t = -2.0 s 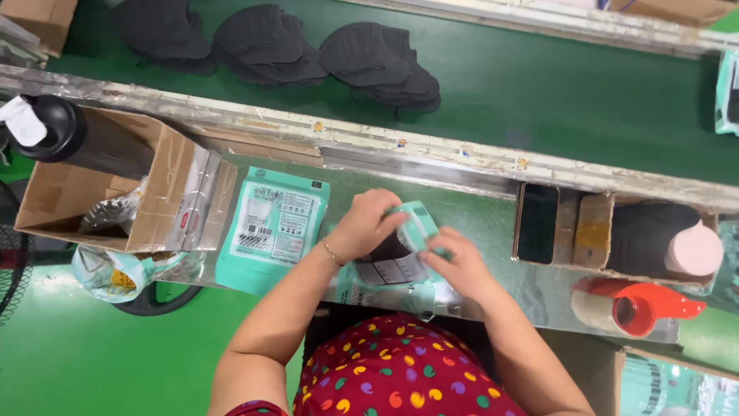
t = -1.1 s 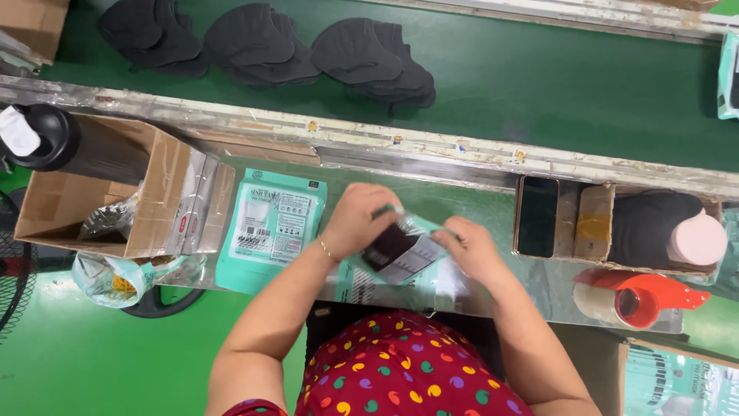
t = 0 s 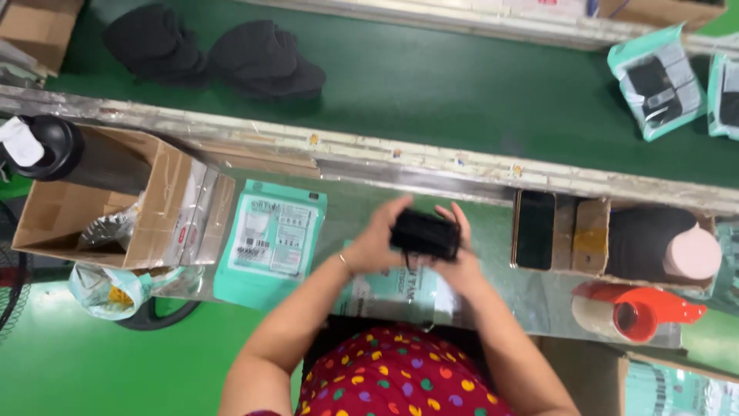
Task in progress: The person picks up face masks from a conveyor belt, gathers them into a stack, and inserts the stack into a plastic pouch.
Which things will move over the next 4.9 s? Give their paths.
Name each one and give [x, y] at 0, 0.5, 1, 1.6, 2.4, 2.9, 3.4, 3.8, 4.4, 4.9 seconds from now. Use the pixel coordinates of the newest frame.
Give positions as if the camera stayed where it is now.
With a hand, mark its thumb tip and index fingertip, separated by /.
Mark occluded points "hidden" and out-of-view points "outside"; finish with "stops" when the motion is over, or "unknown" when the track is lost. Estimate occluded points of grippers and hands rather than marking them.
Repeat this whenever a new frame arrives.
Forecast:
teal plastic pouch: [271, 240] [271, 240] [271, 240] [287, 242] [369, 236] [371, 238] [381, 258] [375, 269] [400, 273] [416, 244]
stack of black face masks: [425, 235] [432, 239] [420, 259] [438, 242] [444, 239] [445, 247] [438, 251] [400, 253] [395, 277] [408, 241]
left hand: [415, 261]/[406, 198] [410, 260]/[404, 202] [348, 228]/[361, 212] [305, 196]/[295, 191] [384, 264]/[394, 260] [385, 262]/[394, 257] [403, 243]/[399, 228] [398, 227]/[395, 228] [419, 255]/[419, 250] [410, 208]/[408, 202]
right hand: [417, 258]/[451, 204] [427, 254]/[442, 225] [431, 257]/[437, 224] [438, 255]/[435, 245] [432, 255]/[426, 242] [432, 265]/[426, 246] [418, 268]/[416, 259] [416, 271]/[409, 265] [422, 258]/[423, 249] [461, 246]/[459, 247]

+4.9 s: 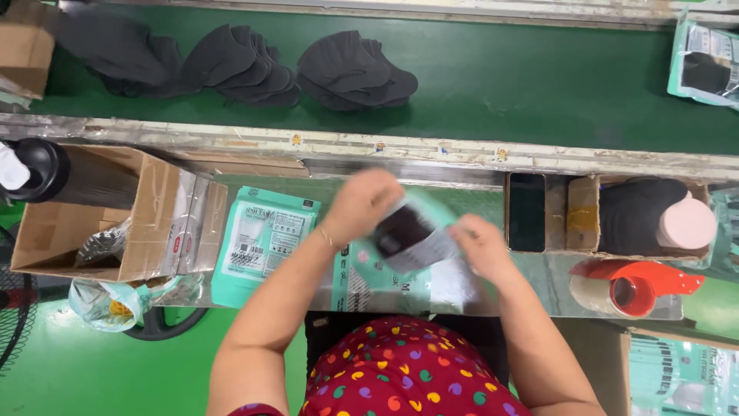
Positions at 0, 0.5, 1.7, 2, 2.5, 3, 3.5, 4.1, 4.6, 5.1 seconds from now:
teal plastic pouch: [410, 233] [689, 73] stops
teal plastic pouch: [266, 246] [266, 246] [266, 246] [266, 246] [274, 240] [349, 224] [364, 267] [384, 271] [385, 275] [393, 252]
stack of black face masks: [402, 231] [615, 80] stops
stack of black face masks: [356, 72] [372, 75] [419, 244] [437, 235] [428, 234] [441, 219] [399, 241] [378, 266] [381, 274] [385, 248]
left hand: [396, 197]/[395, 191] [372, 98]/[378, 87] [398, 223]/[397, 203] [304, 204]/[311, 196] [292, 198]/[286, 196] [374, 254]/[381, 250] [381, 228]/[377, 227] [398, 237]/[391, 232] [403, 247]/[396, 243] [389, 215]/[383, 213]
right hand: [454, 232]/[453, 234] [464, 229]/[474, 208] [416, 254]/[441, 204] [425, 252]/[426, 226] [419, 249]/[424, 239] [426, 239]/[428, 224] [406, 266]/[401, 244] [414, 254]/[415, 237] [409, 250]/[408, 242] [433, 240]/[442, 240]

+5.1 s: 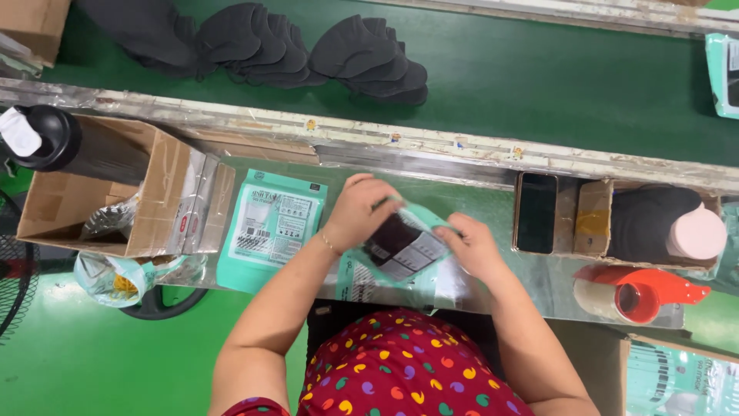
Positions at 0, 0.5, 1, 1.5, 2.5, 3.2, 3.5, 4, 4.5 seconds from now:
teal plastic pouch: [402, 243] [608, 61] stops
teal plastic pouch: [273, 229] [273, 229] [273, 229] [273, 229] [351, 193] [367, 250] [387, 266] [394, 264] [396, 252]
stack of black face masks: [393, 238] [611, 73] stops
stack of black face masks: [369, 59] [373, 51] [439, 204] [413, 256] [433, 226] [412, 244] [393, 261] [388, 267] [385, 257]
left hand: [401, 205]/[394, 203] [381, 78]/[380, 51] [413, 226]/[418, 179] [389, 252]/[405, 209] [376, 227]/[383, 221] [395, 217]/[393, 217] [422, 232]/[417, 231] [414, 242]/[410, 236] [402, 228]/[399, 222]
right hand: [440, 234]/[448, 234] [467, 219]/[459, 212] [433, 231]/[448, 191] [419, 244]/[418, 218] [422, 250]/[420, 233] [407, 263]/[405, 236] [395, 270]/[397, 261] [421, 245]/[419, 238] [427, 243]/[431, 242]

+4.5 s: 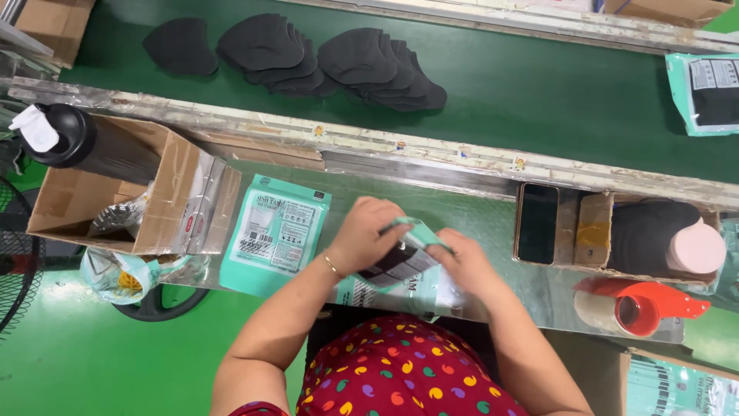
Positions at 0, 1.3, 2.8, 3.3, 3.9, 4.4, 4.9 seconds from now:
teal plastic pouch: [402, 254] [613, 87] stops
teal plastic pouch: [275, 235] [275, 235] [359, 207] [354, 220] [375, 264] [389, 264] [399, 263]
stack of black face masks: [390, 259] [609, 97] stops
stack of black face masks: [381, 69] [423, 208] [441, 227] [438, 223] [380, 255] [382, 262] [393, 265]
left hand: [407, 231]/[404, 225] [410, 245]/[400, 184] [380, 232]/[388, 224] [396, 248]/[407, 238] [405, 222]/[402, 221] [412, 237]/[407, 227] [412, 240]/[412, 236]
right hand: [430, 248]/[434, 247] [419, 247]/[459, 191] [422, 246]/[423, 234] [415, 252]/[413, 241] [409, 263]/[411, 264] [417, 265]/[412, 251] [421, 246]/[421, 240]

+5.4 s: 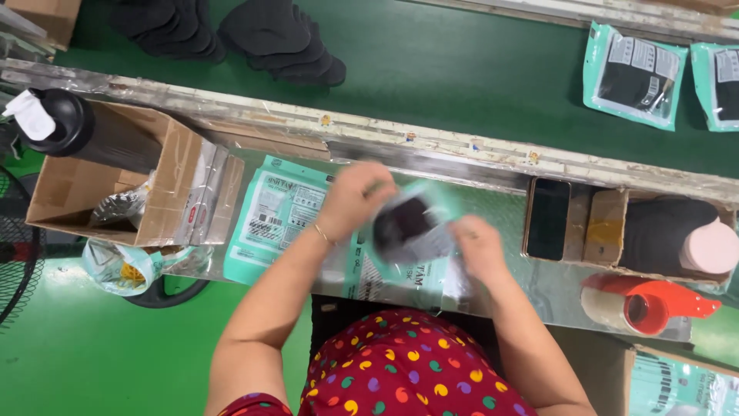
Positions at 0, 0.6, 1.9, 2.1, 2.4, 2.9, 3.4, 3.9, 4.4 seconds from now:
teal plastic pouch: [413, 228] [658, 103] stops
teal plastic pouch: [277, 220] [277, 220] [296, 213] [306, 200] [364, 184] [359, 220] [368, 231] [380, 233] [406, 248]
stack of black face masks: [404, 222] [658, 115] stops
stack of black face masks: [282, 43] [390, 64] [453, 214] [441, 231] [450, 210] [443, 219] [417, 236] [387, 245] [402, 249]
left hand: [394, 191]/[388, 182] [371, 91]/[370, 81] [309, 170]/[298, 160] [320, 171]/[313, 166] [381, 217]/[392, 212] [395, 199]/[390, 181] [408, 213]/[407, 213] [414, 219]/[415, 218] [420, 236]/[415, 228]
right hand: [444, 236]/[448, 236] [460, 216]/[462, 206] [440, 236]/[443, 226] [437, 241]/[441, 215] [432, 234]/[428, 222] [422, 249]/[423, 234] [417, 255]/[414, 247] [415, 252]/[409, 244] [426, 247]/[435, 204]

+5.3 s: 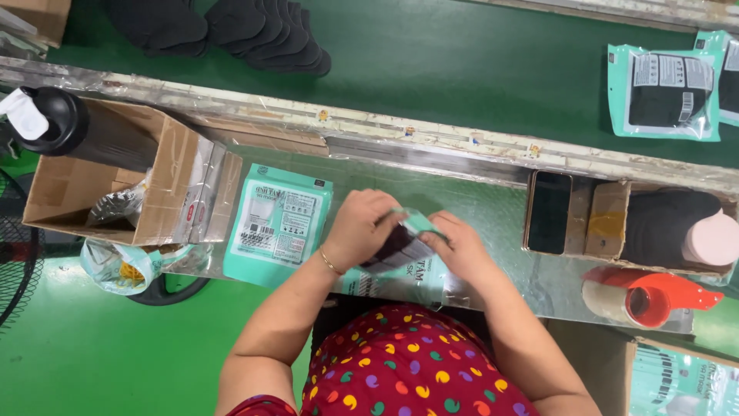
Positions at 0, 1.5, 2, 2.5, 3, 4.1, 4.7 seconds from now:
teal plastic pouch: [398, 243] [693, 57] stops
teal plastic pouch: [278, 224] [278, 224] [278, 224] [286, 218] [364, 184] [383, 261] [395, 267]
stack of black face masks: [393, 244] [695, 70] stops
stack of black face masks: [268, 35] [436, 217] [438, 230] [429, 232] [440, 211] [392, 261] [386, 271]
left hand: [404, 219]/[399, 217] [415, 262]/[413, 190] [319, 195]/[324, 186] [303, 184]/[293, 175] [375, 225]/[381, 217] [414, 226]/[411, 223] [408, 239]/[403, 232]
right hand: [424, 236]/[429, 234] [418, 253]/[430, 205] [426, 239]/[427, 212] [434, 240]/[436, 226] [415, 238]/[416, 223] [393, 271]/[395, 260] [412, 241]/[412, 234]

